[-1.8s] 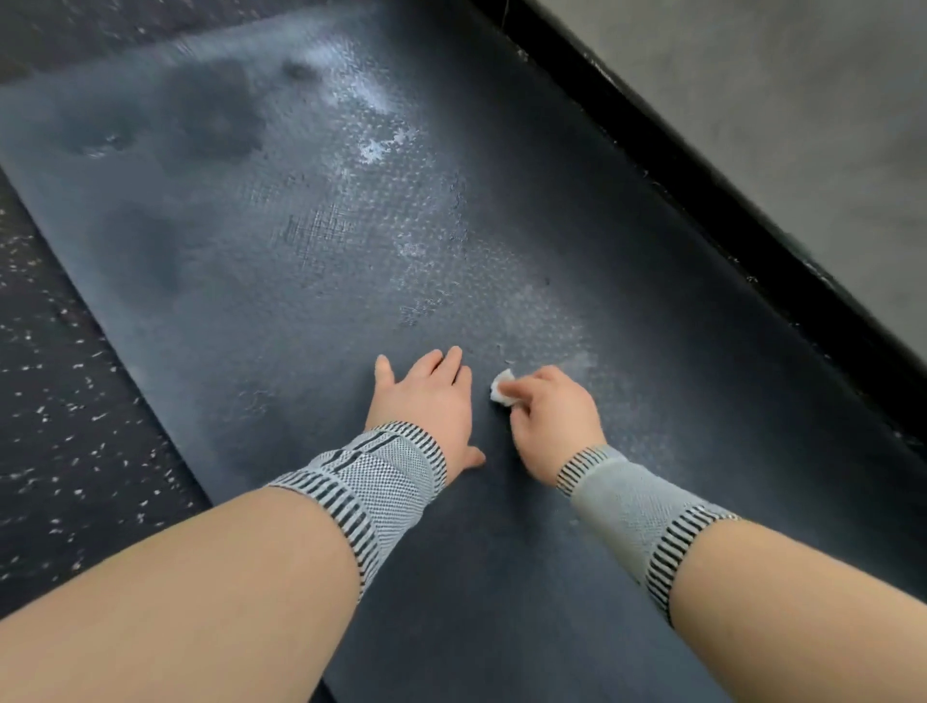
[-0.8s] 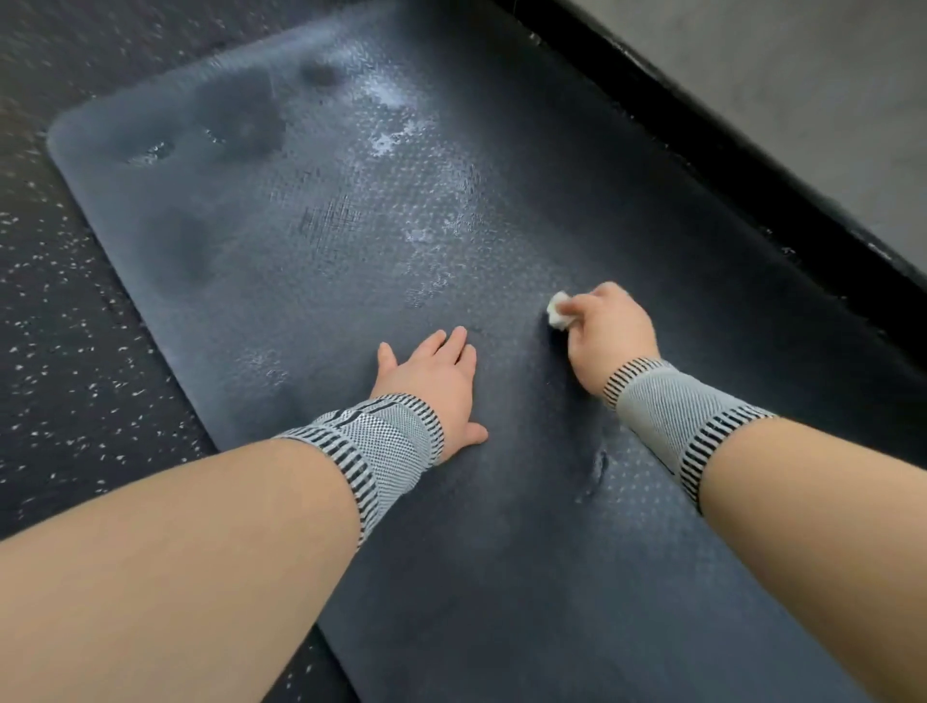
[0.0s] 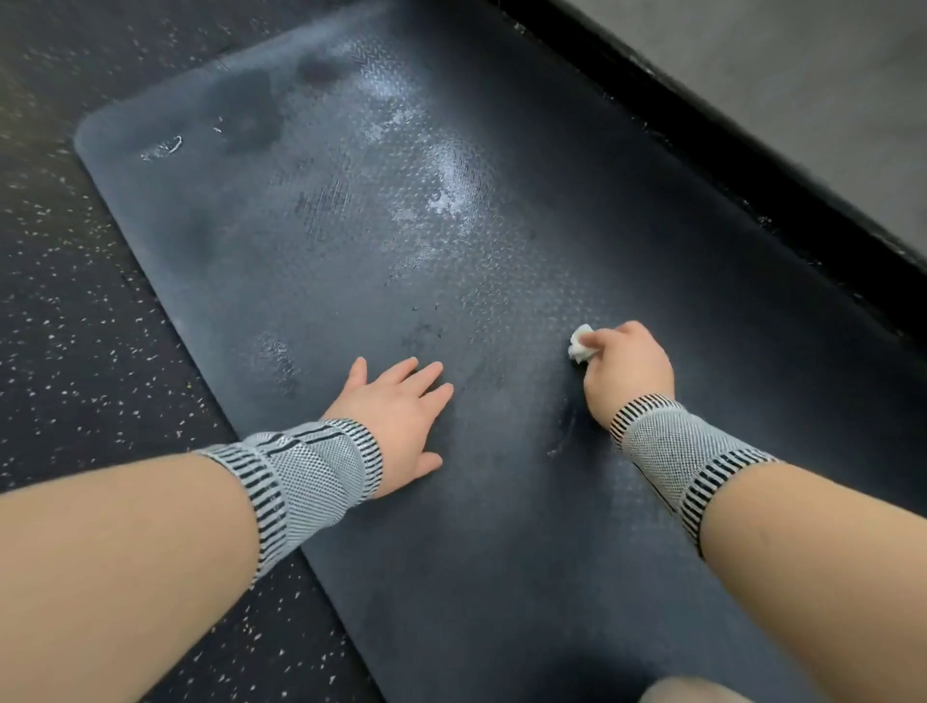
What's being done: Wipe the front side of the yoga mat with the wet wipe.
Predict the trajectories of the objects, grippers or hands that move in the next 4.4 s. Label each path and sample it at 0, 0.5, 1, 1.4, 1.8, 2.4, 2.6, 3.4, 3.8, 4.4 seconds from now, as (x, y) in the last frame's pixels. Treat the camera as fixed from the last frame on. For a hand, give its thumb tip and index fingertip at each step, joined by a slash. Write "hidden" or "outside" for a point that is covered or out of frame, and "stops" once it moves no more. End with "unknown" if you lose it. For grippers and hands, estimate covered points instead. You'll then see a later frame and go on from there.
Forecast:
white wet wipe: (581, 344) (565, 404) (458, 451) (439, 422) (426, 383) (458, 273) (384, 364) (376, 468) (381, 516) (427, 428)
left hand: (444, 450)/(450, 375) (441, 465)/(442, 391) (419, 472)/(412, 391) (403, 465)/(389, 383) (396, 455)/(386, 381) (378, 447)/(356, 367) (377, 446)/(351, 367) (364, 497)/(351, 413) (339, 523)/(324, 435) (295, 531)/(284, 452)
right hand: (599, 354)/(580, 341) (577, 426)/(554, 406) (471, 457)/(454, 444) (451, 431)/(434, 422) (440, 385)/(420, 383) (472, 288)/(455, 282) (399, 366)/(375, 363) (391, 480)/(364, 469) (398, 530)/(373, 513) (436, 448)/(419, 431)

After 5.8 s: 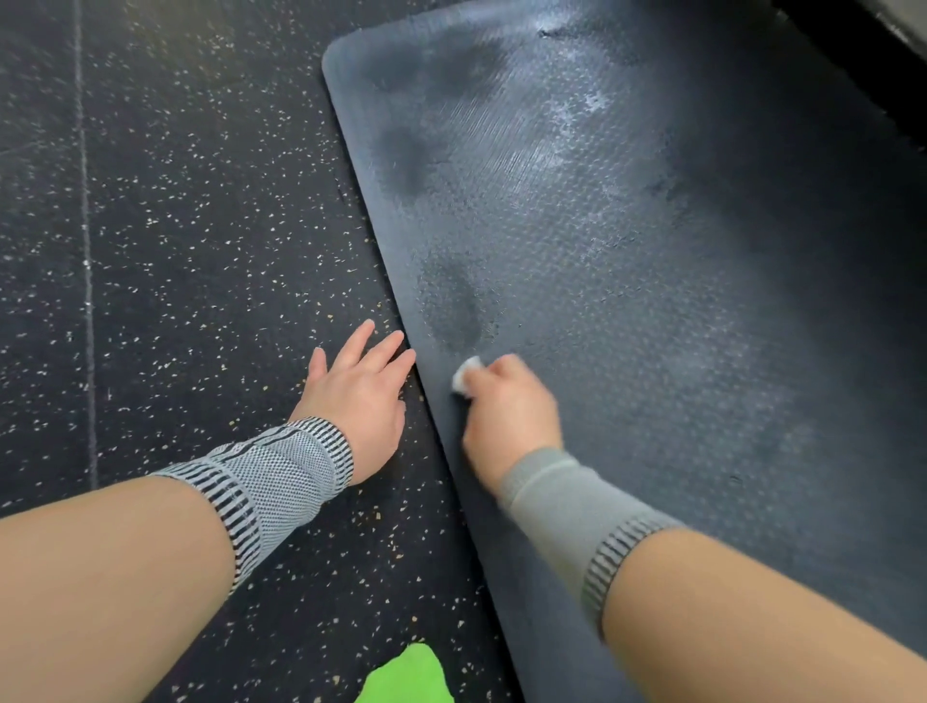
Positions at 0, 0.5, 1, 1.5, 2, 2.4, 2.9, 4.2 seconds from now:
white wet wipe: (465, 377) (457, 353) (421, 308) (403, 302) (435, 287) (524, 265) (559, 257) (693, 237)
left hand: (400, 390)/(407, 337) (397, 377)/(411, 329) (384, 361)/(391, 310) (373, 362)/(379, 309) (383, 347)/(389, 289) (396, 335)/(405, 282) (392, 344)/(410, 289) (553, 288)/(568, 246)
right hand: (481, 402)/(461, 378) (470, 372)/(451, 358) (431, 322)/(419, 307) (423, 308)/(399, 293) (448, 298)/(435, 293) (533, 278)/(520, 270) (566, 269)/(558, 261) (704, 247)/(687, 239)

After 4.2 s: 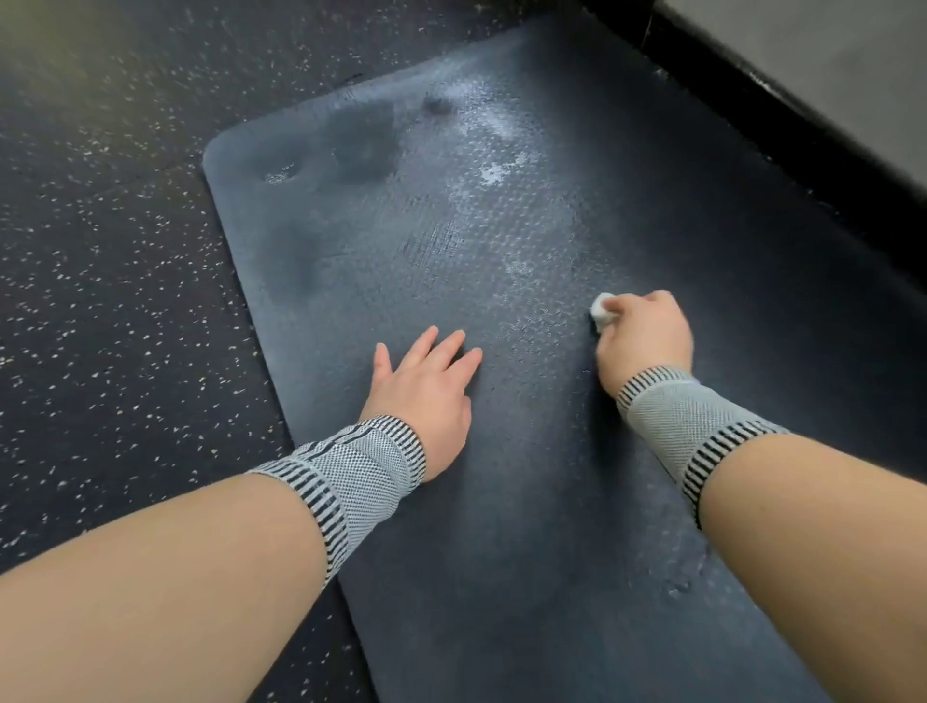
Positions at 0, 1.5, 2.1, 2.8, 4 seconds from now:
white wet wipe: (603, 310) (726, 295) (669, 269) (786, 280) (736, 239)
left hand: (462, 385)/(475, 334) (634, 332)/(614, 250) (645, 343)/(608, 253) (645, 345)/(605, 254) (683, 338)/(654, 244)
right hand: (613, 322)/(598, 311) (747, 301)/(734, 289) (681, 286)/(662, 268) (799, 296)/(791, 284) (754, 244)/(744, 235)

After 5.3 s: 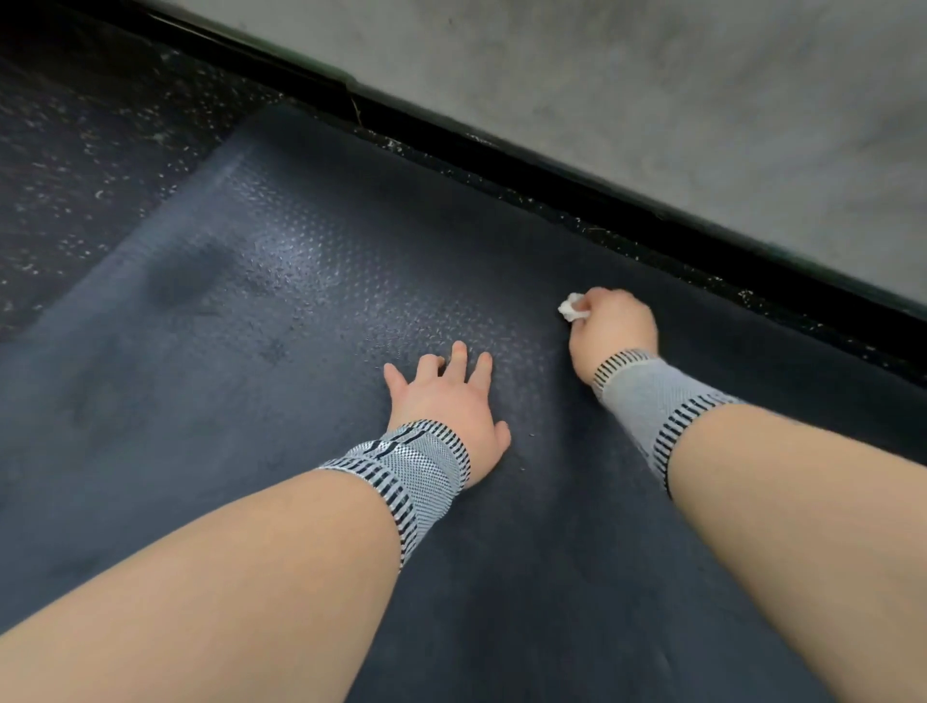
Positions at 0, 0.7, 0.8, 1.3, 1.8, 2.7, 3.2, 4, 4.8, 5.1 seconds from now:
white wet wipe: (574, 307) (442, 480) (407, 515) (390, 507) (388, 491) (410, 470) (461, 413) (537, 225) (476, 297) (540, 244)
left hand: (506, 413)/(484, 343) (349, 478)/(387, 412) (345, 484)/(378, 418) (371, 495)/(383, 484) (378, 467)/(381, 473) (400, 460)/(382, 463) (429, 405)/(435, 390) (469, 403)/(460, 318) stops
right hand: (583, 315)/(580, 301) (454, 491)/(449, 473) (406, 513)/(408, 508) (394, 520)/(393, 507) (367, 495)/(381, 496) (415, 441)/(422, 455) (455, 397)/(455, 410) (544, 232)/(551, 229) (485, 286)/(476, 281) (544, 251)/(545, 247)

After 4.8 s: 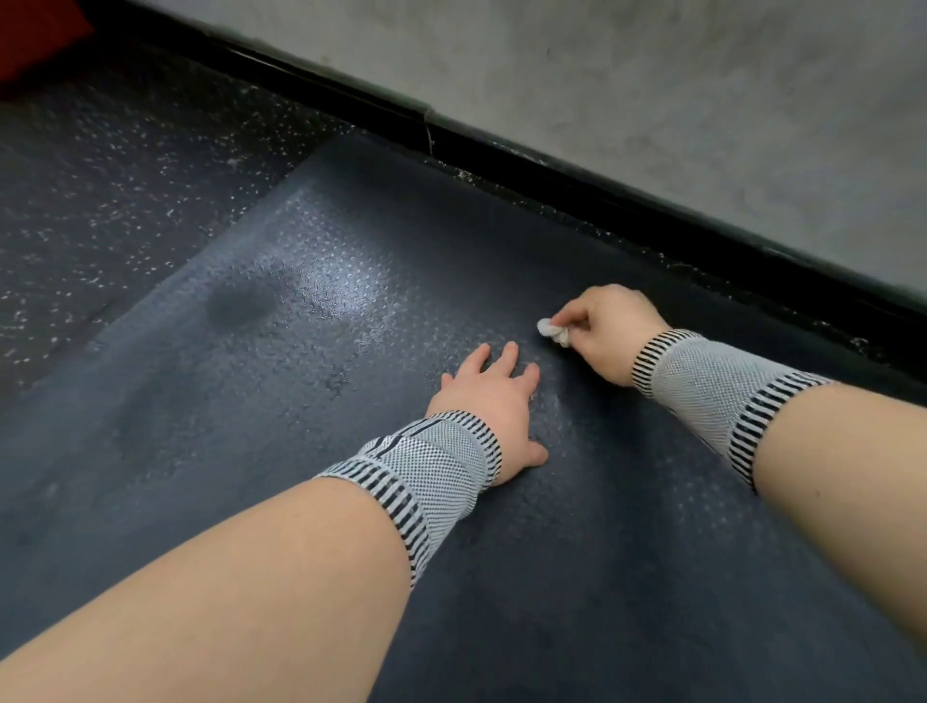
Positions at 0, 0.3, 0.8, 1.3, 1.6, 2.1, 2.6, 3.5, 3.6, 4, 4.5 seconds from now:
white wet wipe: (553, 332) (623, 279) (570, 286) (557, 313) (651, 295) (616, 354) (546, 415) (501, 416) (518, 479) (489, 513) (484, 521)
left hand: (547, 449)/(535, 355) (547, 449)/(535, 354) (545, 448)/(534, 353) (545, 448)/(534, 353) (546, 448)/(534, 354) (545, 449)/(531, 353) (487, 463)/(458, 380) (481, 489)/(460, 378) (479, 490)/(460, 380) (461, 526)/(457, 382) (468, 523)/(429, 398)
right hand: (566, 321)/(553, 315) (629, 286)/(627, 283) (579, 287)/(575, 282) (577, 318)/(555, 305) (645, 291)/(646, 292) (634, 363)/(609, 351) (564, 420)/(536, 404) (520, 421)/(485, 423) (531, 476)/(507, 478) (512, 513)/(472, 520) (501, 521)/(472, 518)

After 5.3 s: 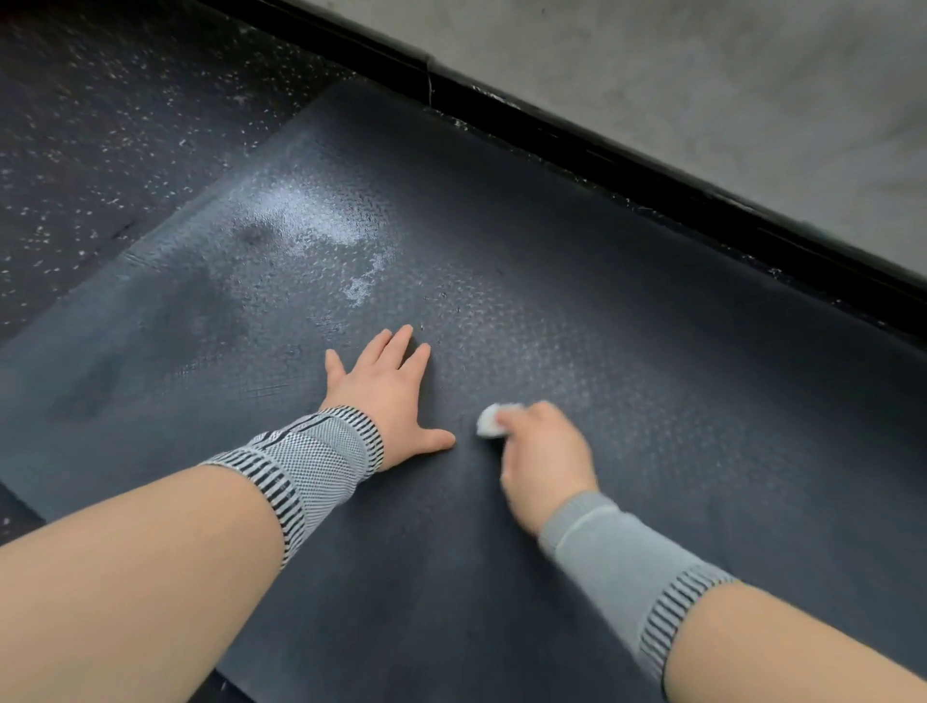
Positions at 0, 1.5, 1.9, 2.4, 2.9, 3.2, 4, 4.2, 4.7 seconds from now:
white wet wipe: (494, 420) (443, 480) (411, 489) (421, 534) (390, 503) (330, 597) (318, 688) (241, 682) (272, 649)
left hand: (457, 433)/(424, 335) (395, 473)/(396, 391) (381, 474)/(368, 395) (359, 511)/(344, 424) (335, 533)/(321, 440) (288, 541)/(281, 458) (227, 557)/(221, 482) (195, 547)/(190, 476) (215, 532)/(210, 457)
right hand: (514, 436)/(481, 417) (461, 470)/(432, 473) (432, 497)/(400, 492) (446, 535)/(413, 525) (416, 494)/(387, 481) (352, 610)/(330, 577) (316, 663)/(292, 661) (272, 686)/(239, 678) (299, 642)/(262, 646)

